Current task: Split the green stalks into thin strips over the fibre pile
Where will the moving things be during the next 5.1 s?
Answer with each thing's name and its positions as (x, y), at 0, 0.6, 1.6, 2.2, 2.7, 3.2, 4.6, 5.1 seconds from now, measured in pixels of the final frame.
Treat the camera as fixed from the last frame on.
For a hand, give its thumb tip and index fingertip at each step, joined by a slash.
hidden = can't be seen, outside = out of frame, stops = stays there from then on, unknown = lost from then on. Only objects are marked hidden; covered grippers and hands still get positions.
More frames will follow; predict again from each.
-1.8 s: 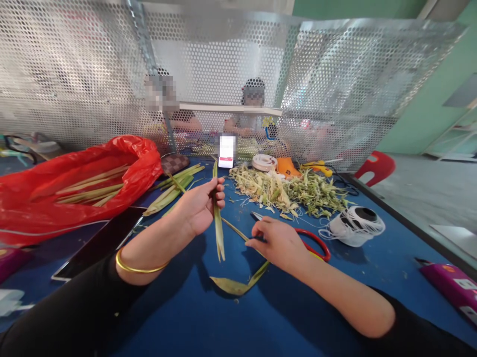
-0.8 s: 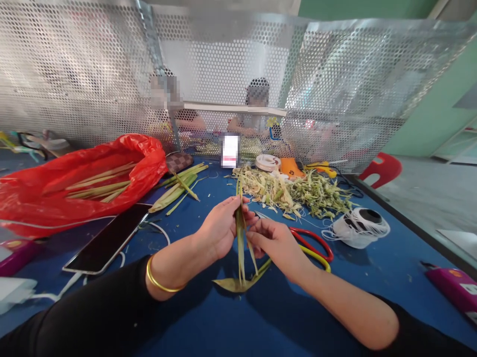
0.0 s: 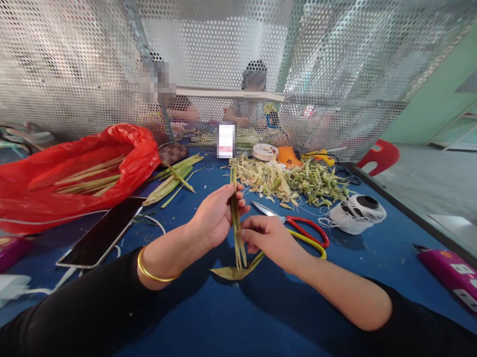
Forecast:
bundle of green leaf strips: (236, 220) (221, 208) (221, 208) (242, 218) (248, 223) (233, 205) (235, 217) (251, 224)
curled green leaf: (240, 274) (240, 237) (275, 188) (265, 220) (265, 232) (246, 204) hidden hidden
left hand: (235, 188)/(240, 189) (221, 172)/(225, 173) (225, 177)/(228, 180) (256, 192)/(263, 196) (261, 194)/(268, 199) (234, 176)/(240, 178) (261, 190)/(258, 206) (276, 200)/(280, 224)
right hand: (239, 233)/(241, 239) (256, 236)/(257, 239) (276, 189)/(264, 184) (262, 200)/(266, 202) (257, 206)/(269, 195) (247, 219)/(247, 213) (264, 198)/(259, 192) (268, 200)/(267, 199)

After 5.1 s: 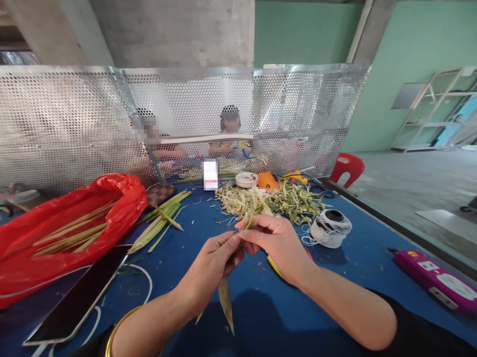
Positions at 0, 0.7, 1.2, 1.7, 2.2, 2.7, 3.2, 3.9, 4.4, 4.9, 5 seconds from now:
bundle of green leaf strips: (227, 258) (226, 260) (215, 272) (223, 277) (240, 292) (215, 268) (212, 260) (210, 263) (209, 263) (175, 260) (177, 260)
red and yellow scissors: (277, 265) (277, 265) (277, 265) (277, 265) (277, 265) (277, 265) (278, 256) (323, 295) (302, 261) (307, 284) (302, 278)
spool of white string: (331, 228) (331, 228) (331, 228) (331, 228) (331, 228) (310, 225) (329, 223) stops
piece of white string: hidden hidden hidden hidden (268, 290) (251, 258) (245, 260) (243, 262) (242, 261) (215, 243) (216, 249)
left hand: (246, 232)/(254, 254) (249, 239)/(250, 253) (238, 235)/(241, 242) (246, 238)/(252, 248) (264, 253)/(269, 260) (238, 230)/(239, 231) (231, 226)/(233, 227) (231, 225)/(233, 226) (232, 223)/(234, 228) (219, 217)/(218, 226) (221, 218)/(219, 229)
right hand: (240, 233)/(239, 232) (247, 232)/(245, 233) (282, 232)/(282, 222) (290, 248)/(290, 251) (282, 295)/(281, 281) (297, 218)/(312, 208) (301, 253)/(295, 236) (324, 285)/(306, 277) (289, 249)/(289, 256) (295, 261)/(292, 263) (260, 239)/(255, 239)

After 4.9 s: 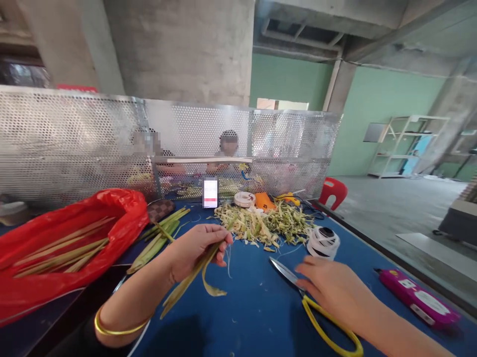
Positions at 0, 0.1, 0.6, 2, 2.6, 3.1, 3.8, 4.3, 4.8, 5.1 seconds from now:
bundle of green leaf strips: (194, 274) (197, 273) (213, 262) (207, 264) (205, 257) (228, 259) (208, 262) (181, 272) (208, 272) (211, 269)
red and yellow scissors: (309, 301) (302, 291) stops
piece of white string: (229, 258) (232, 263) (237, 254) hidden (236, 241) (233, 270) (232, 247) (232, 253) (232, 259) (226, 268)
left hand: (233, 233)/(231, 242) (235, 235)/(233, 245) (236, 235)/(237, 244) (233, 254)/(238, 263) (230, 237)/(232, 247) (236, 255)/(243, 269) (226, 239)/(232, 249) (230, 263)/(231, 272) (235, 237)/(236, 248) (232, 250)/(235, 261)
right hand: (297, 278)/(295, 281) (267, 255)/(262, 256) (239, 240)/(239, 244) (247, 239)/(249, 248) (242, 242)/(245, 250) (239, 246)/(245, 254) (240, 259)/(234, 268) (238, 254)/(240, 264) (244, 237)/(244, 245) (243, 252)/(240, 260)

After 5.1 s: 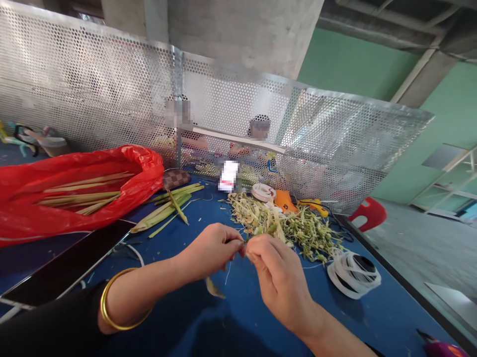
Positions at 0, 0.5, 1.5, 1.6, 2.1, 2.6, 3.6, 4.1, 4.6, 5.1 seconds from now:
bundle of green leaf strips: (212, 260) (215, 281) (203, 263) (204, 265) (196, 294) (186, 331) outside outside outside outside
piece of white string: (230, 266) (244, 274) (230, 261) (232, 261) hidden hidden (228, 299) (239, 290) (240, 287) (240, 285)
left hand: (240, 246)/(241, 259) (227, 283)/(233, 300) (244, 234)/(241, 247) (243, 235)/(241, 249) (235, 240)/(238, 252) (237, 262)/(233, 276) (222, 289)/(215, 298) (238, 273)/(237, 304) (254, 314)/(248, 316) (252, 312)/(249, 313)
right hand: (255, 254)/(249, 263) (250, 257)/(255, 270) (252, 248)/(249, 258) (251, 249)/(247, 259) (251, 249)/(245, 260) (253, 264)/(244, 272) (247, 318)/(246, 335) (249, 309)/(253, 325) (246, 302)/(255, 317) (251, 298)/(249, 298)

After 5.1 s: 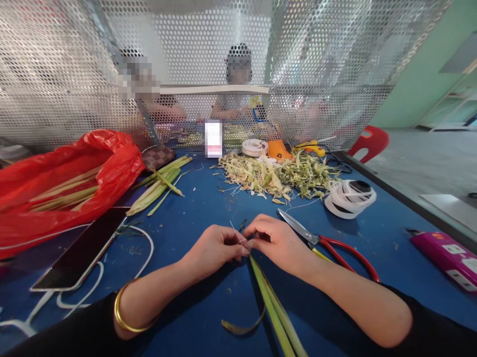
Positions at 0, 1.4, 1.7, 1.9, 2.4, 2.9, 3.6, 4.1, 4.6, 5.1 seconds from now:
bundle of green leaf strips: (268, 296) (274, 296) (270, 294) (270, 291) (268, 289) (268, 290) (269, 291) (273, 295) (279, 294) (283, 295)
piece of white string: (237, 234) (241, 239) (246, 235) (244, 231) (245, 230) (240, 236) (242, 241) (242, 245) (242, 243) (246, 237)
left hand: (251, 251)/(249, 253) (248, 236)/(243, 238) (249, 244)/(248, 243) (248, 241)/(246, 244) (245, 232)/(242, 239) (243, 231)/(243, 233) (245, 235)/(241, 236) (236, 236)/(243, 238) stops
right hand: (249, 242)/(246, 242) (249, 243)/(246, 250) (250, 230)/(251, 237) (250, 229)/(251, 235) (253, 224)/(256, 229) (243, 257)/(243, 260) (243, 259)/(245, 261) (253, 236)/(242, 230) (251, 238)/(239, 231) (249, 230)/(250, 235)

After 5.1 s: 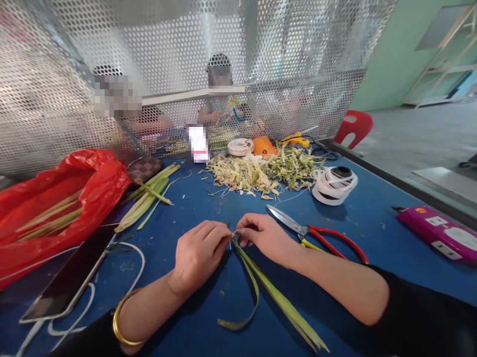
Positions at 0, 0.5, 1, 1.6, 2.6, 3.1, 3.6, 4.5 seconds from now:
bundle of green leaf strips: (274, 292) (274, 287) (275, 279) (271, 282) (256, 281) (260, 285) (257, 278) (259, 274)
piece of white string: (235, 238) (241, 235) (243, 235) (244, 232) (237, 233) (233, 234) (226, 231) (233, 238)
left hand: (226, 236)/(230, 240) (229, 243)/(233, 251) (240, 242)/(233, 248) (239, 241)/(233, 245) (240, 236)/(237, 251) (236, 244)/(244, 248) (234, 234)/(240, 243) (226, 237)/(233, 238)
right hand: (237, 231)/(238, 236) (251, 210)/(252, 216) (249, 209)/(254, 216) (249, 208)/(259, 218) (229, 231)/(233, 241) (234, 222)/(233, 224) (236, 230)/(237, 238) (239, 239)/(229, 230)

